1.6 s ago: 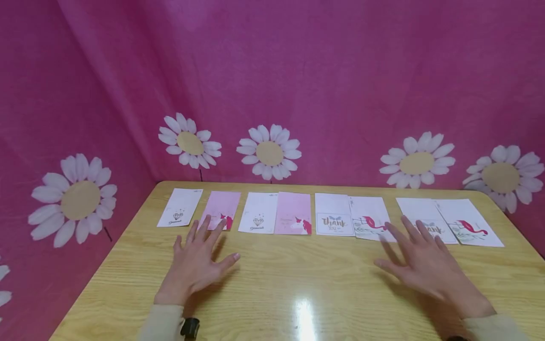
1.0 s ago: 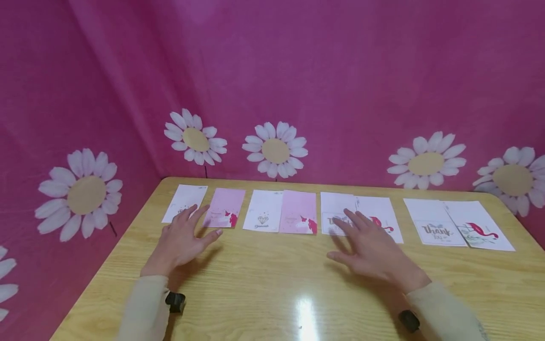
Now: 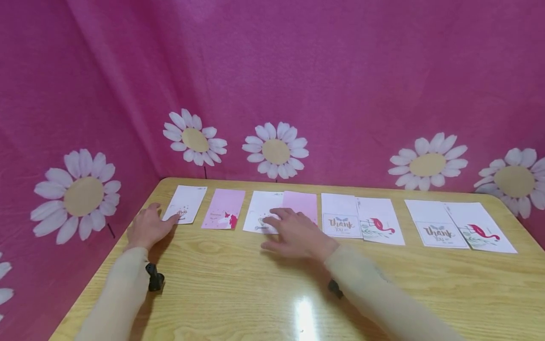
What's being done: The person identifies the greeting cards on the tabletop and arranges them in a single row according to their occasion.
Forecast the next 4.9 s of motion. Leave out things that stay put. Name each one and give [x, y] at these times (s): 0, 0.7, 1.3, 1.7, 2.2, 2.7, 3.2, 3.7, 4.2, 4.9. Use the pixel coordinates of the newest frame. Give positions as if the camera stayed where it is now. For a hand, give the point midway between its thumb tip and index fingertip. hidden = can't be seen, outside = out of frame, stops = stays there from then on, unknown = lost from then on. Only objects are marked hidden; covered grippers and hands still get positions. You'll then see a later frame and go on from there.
white diamond greeting card: [185, 205] [183, 204] [180, 209] [191, 224] [191, 244] [171, 259] [156, 271] [142, 275] stops
left hand: [177, 209] [179, 210] [171, 212] [180, 224] [182, 234] [168, 247] [159, 260] [147, 263] [145, 265] [193, 232]
right hand: [266, 230] [240, 218] [220, 209] [220, 203] [214, 221] [199, 242] [187, 261] [175, 267] [176, 264] [241, 225]

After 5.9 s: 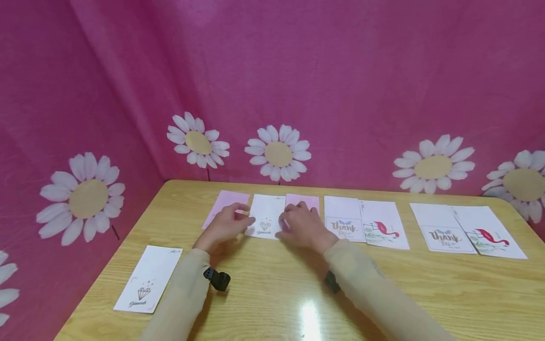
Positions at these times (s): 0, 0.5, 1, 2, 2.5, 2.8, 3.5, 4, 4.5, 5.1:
white diamond greeting card: [266, 216] [266, 212] [262, 209] [247, 228] [231, 246] [220, 257] [198, 278] [189, 283] stops
left hand: [256, 211] [258, 205] [250, 205] [235, 221] [221, 234] [211, 244] [186, 262] [176, 262] stops
right hand: [284, 232] [283, 231] [280, 203] [271, 216] [253, 229] [243, 237] [218, 259] [213, 269] stops

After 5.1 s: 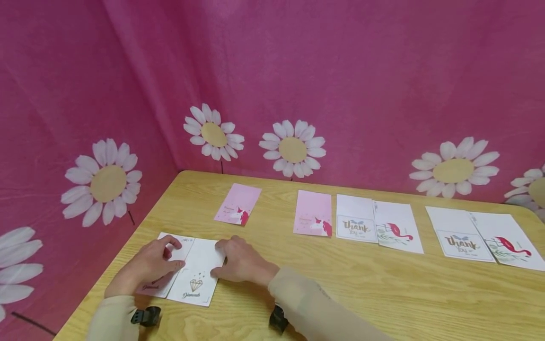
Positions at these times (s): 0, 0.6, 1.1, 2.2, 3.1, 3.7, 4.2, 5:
pink unicorn greeting card: [238, 204] [238, 204] [238, 204] [240, 198] [253, 208] [256, 221] [256, 243] [248, 269]
left hand: [190, 251] [202, 230] [223, 204] [230, 199] [240, 208] [244, 215] [243, 234] [238, 258]
right hand: [222, 261] [237, 232] [256, 208] [259, 200] [272, 191] [274, 202] [272, 223] [266, 247]

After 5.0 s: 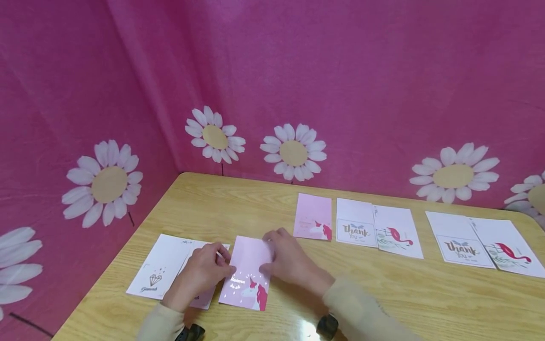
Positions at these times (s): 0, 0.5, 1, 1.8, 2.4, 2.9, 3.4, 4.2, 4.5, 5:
pink unicorn greeting card: [248, 272] [245, 279] [243, 283] stops
left hand: [237, 261] [237, 266] [236, 269] [245, 251] [284, 216] [305, 207] [307, 206] [306, 206] [306, 201] [307, 195]
right hand: [266, 250] [263, 256] [262, 262] [274, 247] [319, 219] [326, 209] stops

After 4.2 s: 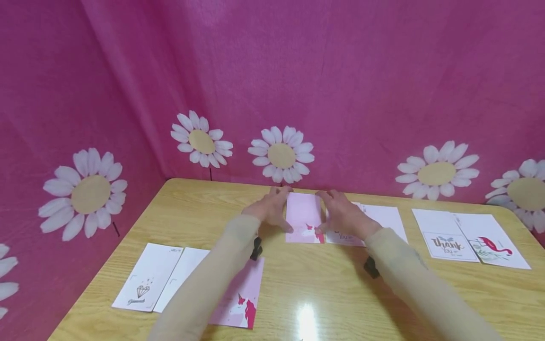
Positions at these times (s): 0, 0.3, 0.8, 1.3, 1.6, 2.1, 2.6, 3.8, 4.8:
pink unicorn greeting card: [304, 218] [305, 218] [305, 217] [307, 221] [307, 233] [307, 251] [304, 267] [285, 294] [281, 295]
left hand: [296, 207] [296, 203] [297, 197] [296, 198] [296, 207] [294, 217] [290, 231] [263, 277] [263, 278]
right hand: [317, 211] [318, 212] [318, 208] [320, 205] [321, 214] [322, 228] [318, 242] [295, 264] [294, 271]

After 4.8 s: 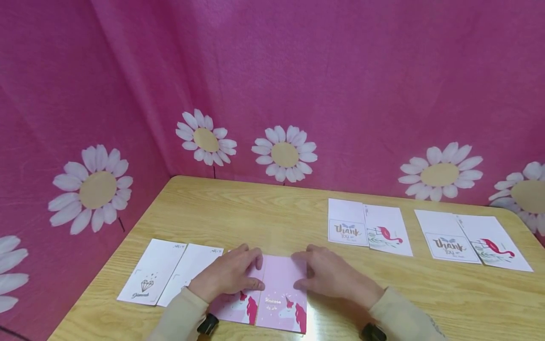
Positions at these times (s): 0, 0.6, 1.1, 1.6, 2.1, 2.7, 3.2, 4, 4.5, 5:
left hand: [265, 275] [266, 275] [272, 255] [294, 228] [321, 214] [332, 210] [327, 219] [328, 214] [328, 206] [328, 203]
right hand: [295, 269] [296, 267] [299, 262] [331, 244] [356, 222] [357, 215] [349, 220] [351, 221] [353, 222] [354, 213]

